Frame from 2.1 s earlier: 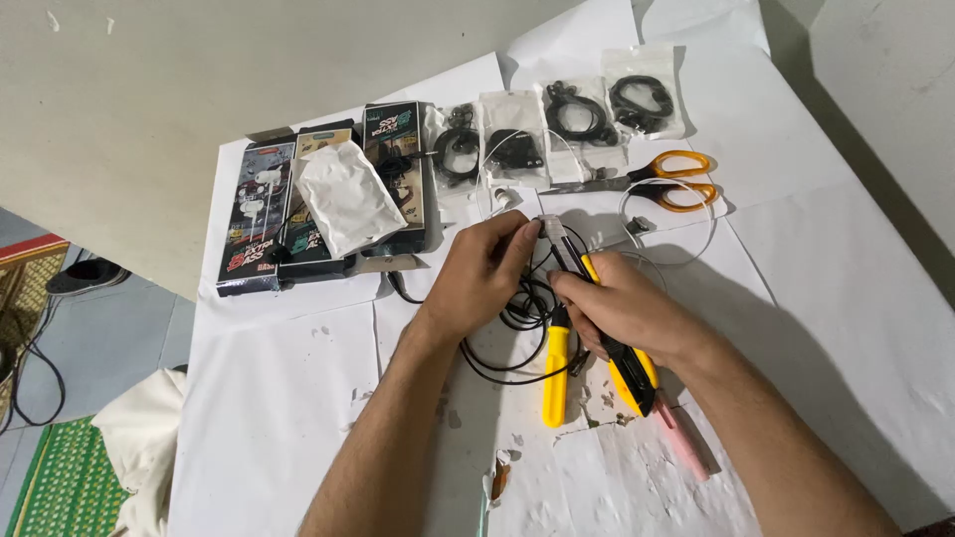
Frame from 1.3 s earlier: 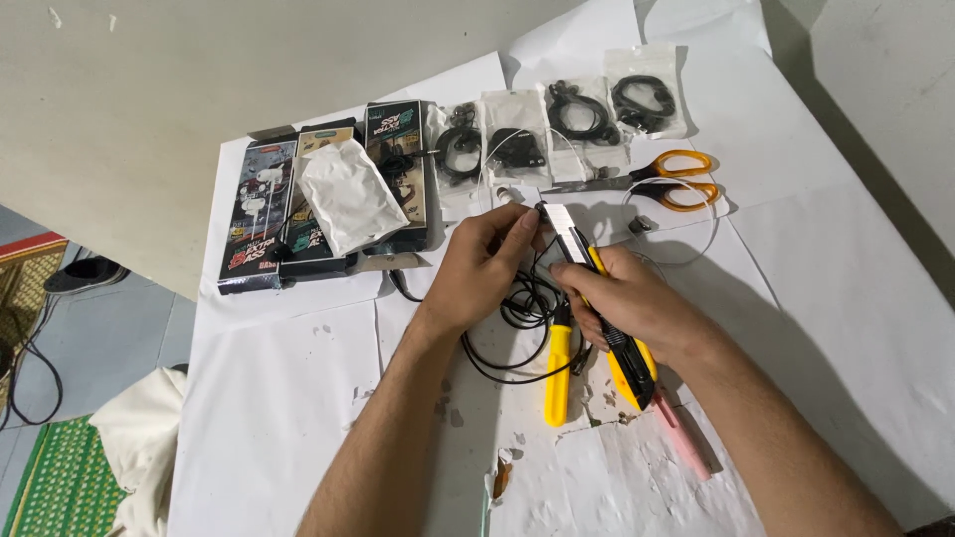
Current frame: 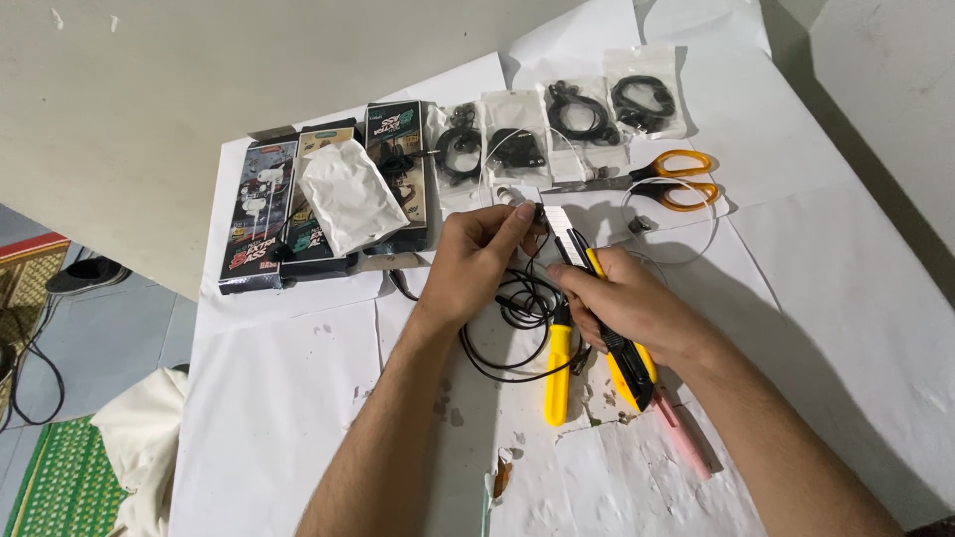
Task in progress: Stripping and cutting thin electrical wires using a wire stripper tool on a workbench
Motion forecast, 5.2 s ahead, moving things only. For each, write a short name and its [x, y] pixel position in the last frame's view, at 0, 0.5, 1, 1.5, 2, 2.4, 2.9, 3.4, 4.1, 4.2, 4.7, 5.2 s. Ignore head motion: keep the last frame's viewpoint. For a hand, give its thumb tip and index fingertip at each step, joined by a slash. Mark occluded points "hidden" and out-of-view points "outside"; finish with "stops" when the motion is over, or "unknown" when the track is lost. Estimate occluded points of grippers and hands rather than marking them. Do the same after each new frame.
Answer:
left hand: [528, 207]/[541, 245] [523, 198]/[536, 237] [520, 201]/[538, 230] [524, 199]/[541, 235] [527, 205]/[543, 227] [524, 204]/[539, 221] [538, 215]/[548, 220] [537, 223]/[549, 233] [548, 220]/[549, 245] [549, 220]/[549, 247] [551, 216]/[553, 241] [536, 197]/[545, 255]
right hand: [548, 276]/[570, 301] [546, 276]/[568, 302] [544, 270]/[567, 300] [543, 279]/[569, 305] [546, 274]/[568, 301] [547, 267]/[570, 298] [548, 264]/[568, 294] [549, 266]/[568, 296] [552, 267]/[582, 318] [552, 268]/[580, 320] [551, 266]/[583, 321] [551, 265]/[573, 299]

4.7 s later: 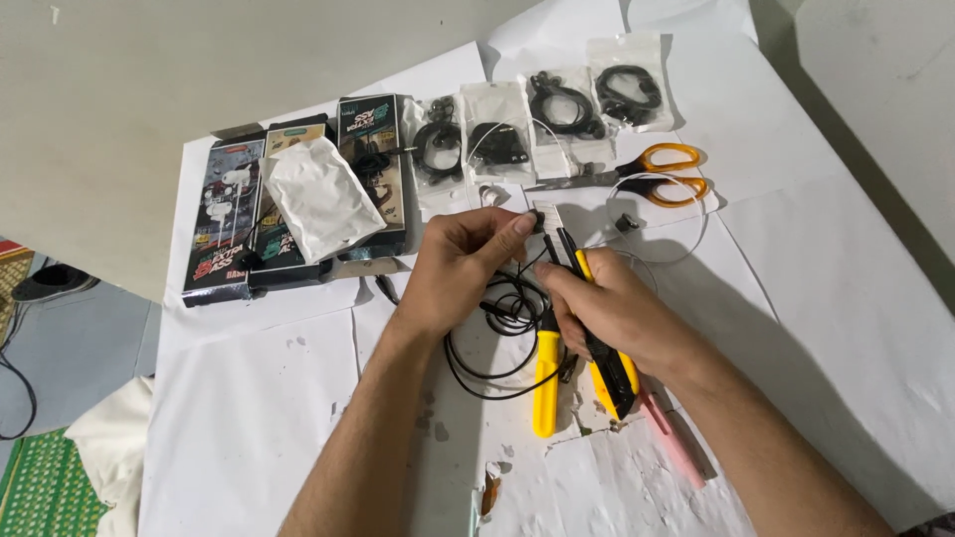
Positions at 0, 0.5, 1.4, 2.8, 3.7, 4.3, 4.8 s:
yellow and black utility knife: [589, 316] [587, 313] [604, 287] [599, 312] [596, 317] stops
left hand: [534, 216]/[537, 242] [517, 197]/[529, 258] [522, 213]/[536, 256] [527, 218]/[524, 234] [531, 219]/[536, 254] [531, 221]/[532, 261] [527, 216]/[530, 250]
right hand: [535, 268]/[570, 326] [536, 268]/[559, 303] [548, 241]/[558, 247] [542, 271]/[549, 291] [537, 278]/[552, 305] stops

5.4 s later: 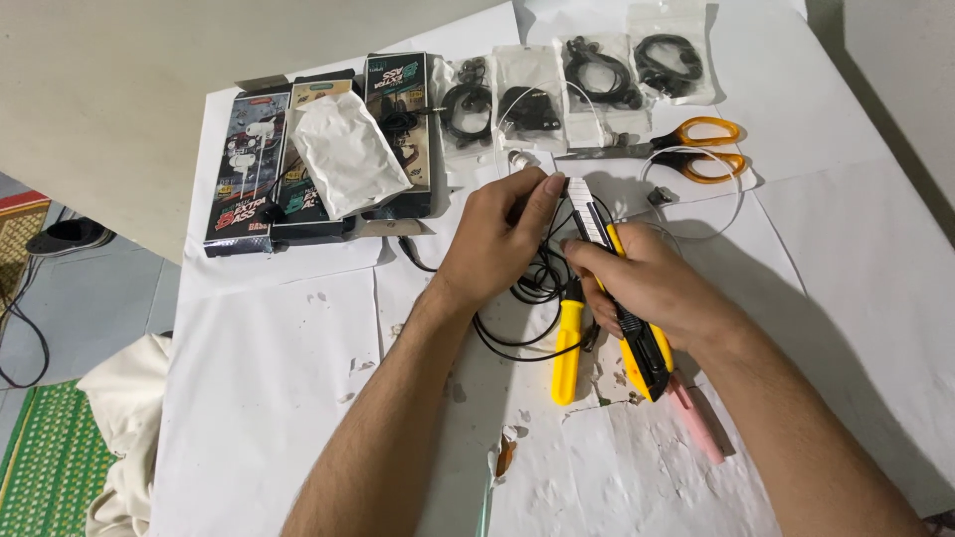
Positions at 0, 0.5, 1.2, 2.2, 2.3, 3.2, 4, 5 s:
right hand: [565, 256]/[580, 288] [561, 254]/[580, 289] [564, 254]/[581, 285] [565, 254]/[589, 297] [562, 256]/[599, 307] [568, 248]/[586, 278] [568, 235]/[585, 271] [565, 255]/[603, 302]

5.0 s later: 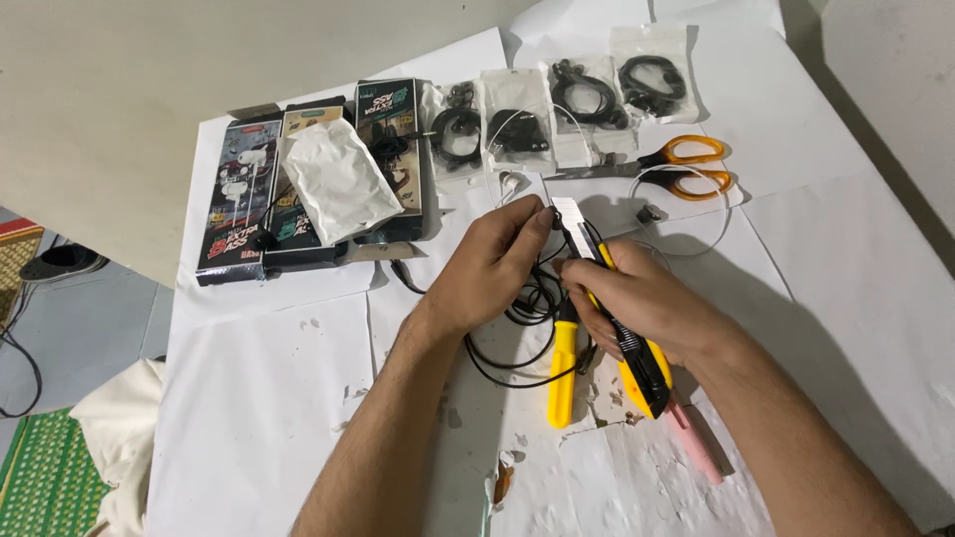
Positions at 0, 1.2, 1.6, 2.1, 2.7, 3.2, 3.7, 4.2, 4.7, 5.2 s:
right hand: [556, 276]/[595, 323] [558, 267]/[582, 303] [559, 265]/[584, 304] [554, 276]/[587, 316] [555, 277]/[583, 315] [557, 277]/[578, 311] [557, 280]/[584, 317] stops

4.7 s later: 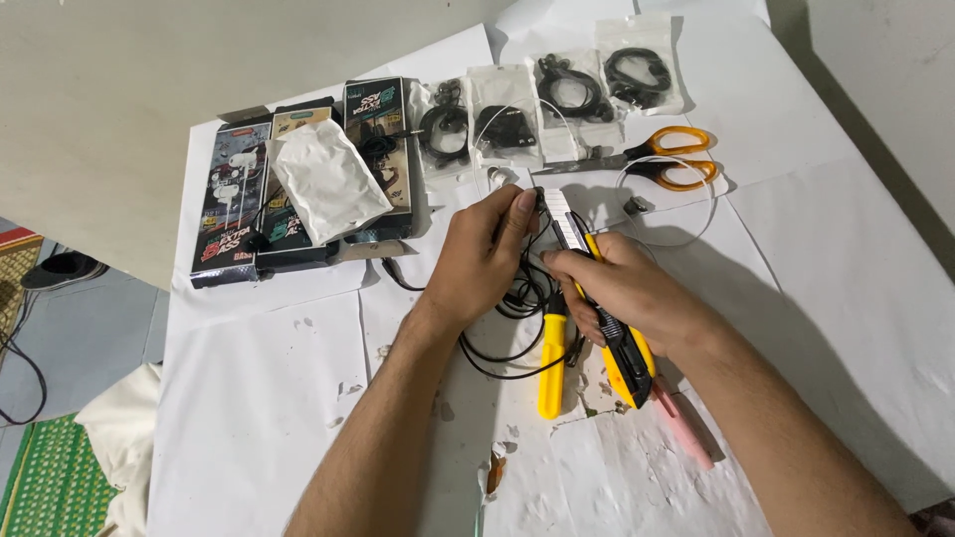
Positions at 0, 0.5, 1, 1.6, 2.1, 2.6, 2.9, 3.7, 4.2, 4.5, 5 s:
left hand: [525, 189]/[536, 230] [527, 192]/[534, 238] [533, 194]/[538, 240] [535, 197]/[540, 243] [535, 195]/[539, 245] [530, 192]/[534, 233] [527, 195]/[532, 234] [534, 205]/[537, 242] [536, 206]/[542, 247] [537, 207]/[543, 249] [535, 202]/[543, 235]
right hand: [545, 270]/[572, 305] [544, 269]/[572, 309] [541, 270]/[564, 303] [540, 265]/[572, 306] [542, 262]/[577, 312] [547, 277]/[573, 309] [543, 269]/[571, 303] [538, 271]/[577, 323] [543, 266]/[570, 311] [542, 263]/[570, 311] [552, 242]/[584, 296]

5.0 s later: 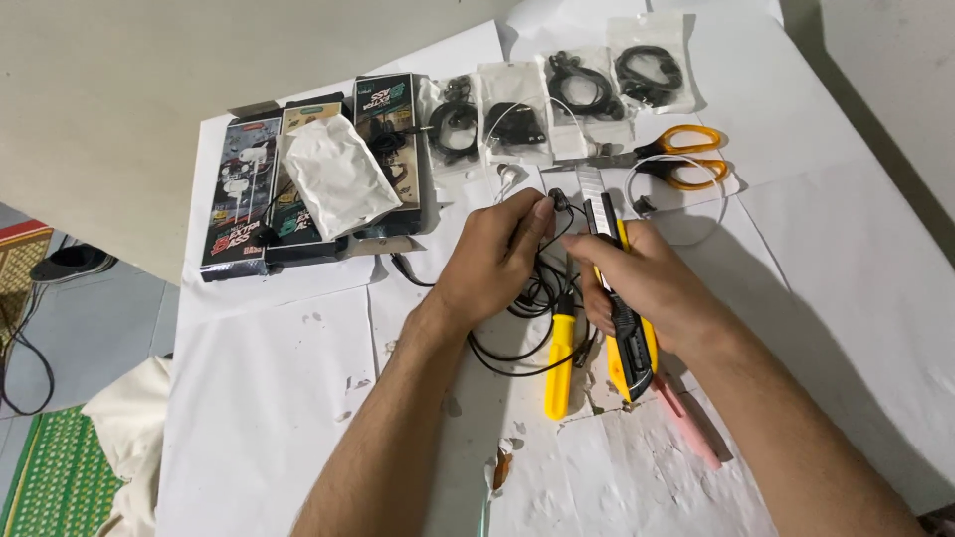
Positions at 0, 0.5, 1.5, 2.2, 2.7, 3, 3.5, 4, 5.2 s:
yellow and black utility knife: [616, 286] [628, 265] [626, 265] [611, 302] stops
right hand: [561, 239]/[593, 294] [575, 215]/[577, 216] [571, 223]/[569, 218] [550, 250]/[565, 288] [552, 254]/[565, 288] [548, 258]/[567, 294] [557, 258]/[570, 292] [548, 260]/[574, 303] [549, 252]/[574, 296]

